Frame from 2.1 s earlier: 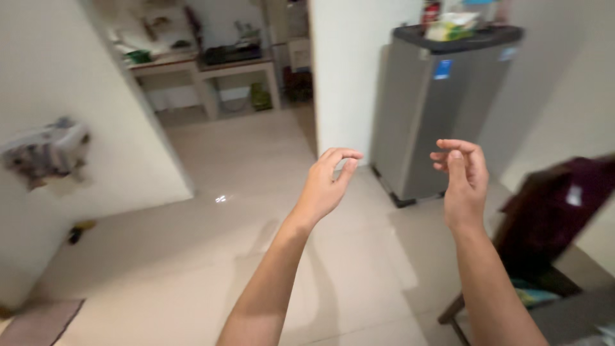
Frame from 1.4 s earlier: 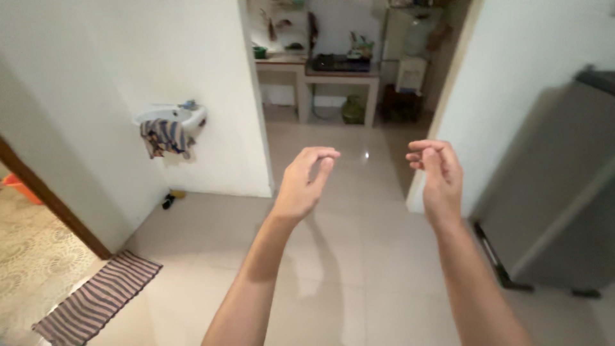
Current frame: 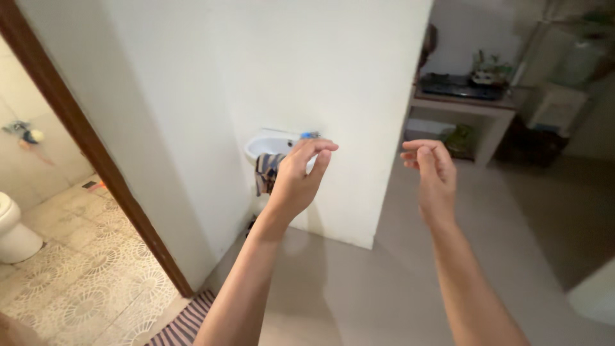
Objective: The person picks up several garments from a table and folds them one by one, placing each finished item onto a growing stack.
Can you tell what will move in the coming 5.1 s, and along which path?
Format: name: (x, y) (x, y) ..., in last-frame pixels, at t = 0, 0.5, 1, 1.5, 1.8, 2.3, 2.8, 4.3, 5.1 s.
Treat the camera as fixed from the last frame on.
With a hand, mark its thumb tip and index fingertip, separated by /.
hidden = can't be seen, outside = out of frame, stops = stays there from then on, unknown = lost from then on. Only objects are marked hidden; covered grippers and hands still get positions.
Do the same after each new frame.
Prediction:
left hand: (328, 150)/(333, 146) (259, 120)/(266, 117) (223, 101)/(231, 100) (194, 86)/(202, 86) (183, 82)/(191, 81) (175, 79)/(184, 80) (175, 79)/(184, 79) (293, 90)/(303, 90) (487, 112)/(500, 114)
right hand: (422, 147)/(408, 147) (347, 119)/(338, 121) (308, 103)/(302, 106) (266, 86)/(262, 88) (250, 85)/(246, 87) (228, 83)/(226, 86) (219, 83)/(220, 87) (366, 126)/(363, 127) (608, 197)/(595, 193)

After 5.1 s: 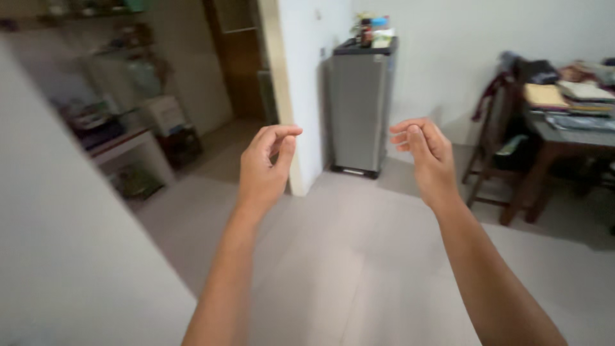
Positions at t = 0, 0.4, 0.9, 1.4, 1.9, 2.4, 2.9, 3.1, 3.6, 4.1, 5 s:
blue-gray tie-dye shirt: (582, 123) (582, 123) (582, 123) (582, 123) (582, 123) (582, 123) (582, 123) (582, 123) (582, 123) (582, 123) (571, 99)
left hand: (293, 136)/(298, 129) (386, 97)/(392, 94) (487, 50)/(490, 48) (529, 32)/(534, 31) (577, 22)/(581, 21) (614, 14)/outside (605, 12)/(607, 13) (606, 14)/(607, 15) (610, 24)/(610, 25) (580, 72)/(578, 73) (564, 111)/(566, 109)
right hand: (411, 127)/(396, 131) (495, 99)/(480, 103) (594, 47)/(577, 55) outside/(609, 43) outside outside outside outside outside outside (597, 109)/(596, 107)

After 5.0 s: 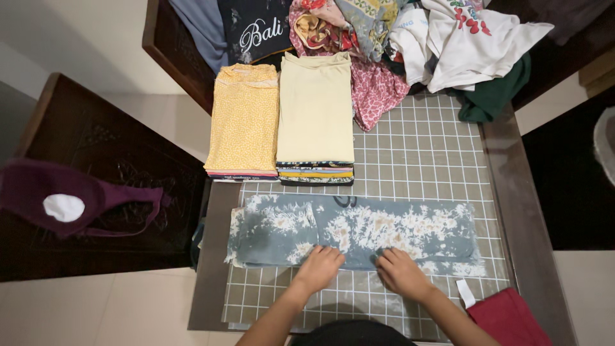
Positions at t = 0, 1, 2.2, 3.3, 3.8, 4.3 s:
blue-gray tie-dye shirt: (354, 233) (353, 211) (320, 217) (308, 226) stops
left hand: (335, 267)/(340, 261) (376, 245)/(381, 220) (284, 210)/(274, 198) (263, 195)/(261, 194) (256, 190)/(252, 181) (268, 197)/(258, 182)
right hand: (379, 271)/(380, 265) (446, 227)/(470, 218) (356, 227)/(358, 207) (350, 210)/(360, 190) (351, 211)/(365, 190) (358, 205)/(356, 185)

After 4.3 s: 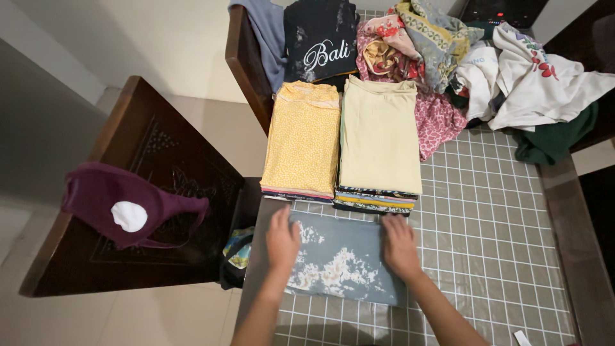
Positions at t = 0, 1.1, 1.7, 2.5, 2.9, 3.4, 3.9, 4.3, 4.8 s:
blue-gray tie-dye shirt: (339, 259) (340, 246) (396, 237) (356, 128) (361, 142) (360, 142) (360, 138) (350, 118) (350, 118)
left hand: (295, 225)/(286, 208) (374, 293)/(374, 288) (340, 197)/(341, 181) (312, 152)/(325, 151) (326, 172)/(313, 160) (323, 183)/(311, 165) (351, 170)/(350, 150) (355, 181)/(356, 153) (357, 169)/(354, 139)
right hand: (392, 237)/(389, 216) (391, 236)/(393, 227) (479, 178)/(456, 195) (395, 161)/(393, 164) (393, 182)/(391, 179) (396, 188)/(395, 186) (383, 184)/(383, 162) (359, 187)/(364, 161) (367, 171)/(362, 157)

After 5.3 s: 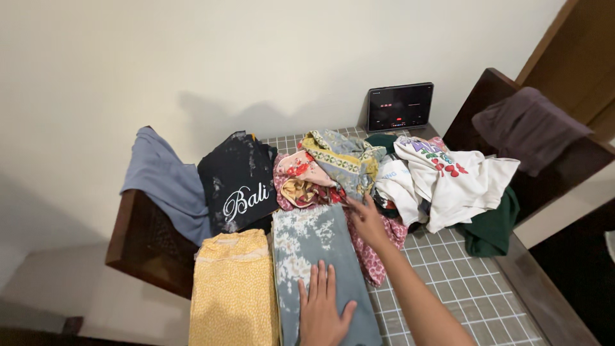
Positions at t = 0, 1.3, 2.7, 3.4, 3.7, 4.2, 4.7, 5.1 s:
blue and yellow floral garment: (343, 161) (429, 308) (474, 339) outside outside outside (517, 309) outside
left hand: (354, 303)/(328, 267) (432, 300)/(436, 293) (454, 341)/(434, 305) outside outside outside outside/(274, 333) outside
right hand: (355, 215)/(351, 200) (497, 306)/(500, 281) (551, 309)/(541, 294) outside/(521, 312) outside outside outside outside

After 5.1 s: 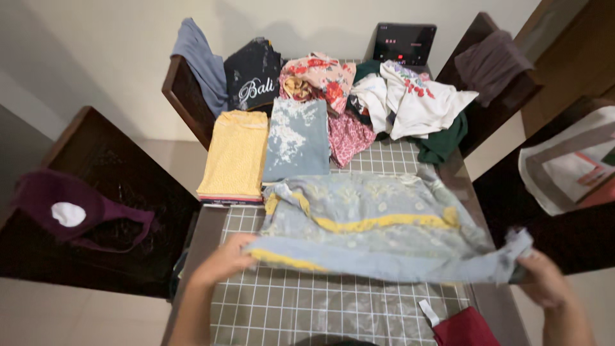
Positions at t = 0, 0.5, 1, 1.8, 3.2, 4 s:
blue and yellow floral garment: (377, 229) (366, 258) (371, 256) (370, 254) (355, 261) (369, 261)
left hand: (258, 259)/(267, 250) (264, 326)/(266, 323) (271, 316)/(269, 318) (276, 261)/(274, 247) (268, 244)/(264, 244) (290, 222)/(284, 216)
right hand: (517, 249)/(501, 245) (483, 307)/(476, 306) (476, 311)/(471, 307) (473, 265)/(467, 260) (425, 251)/(426, 243) (459, 232)/(461, 228)

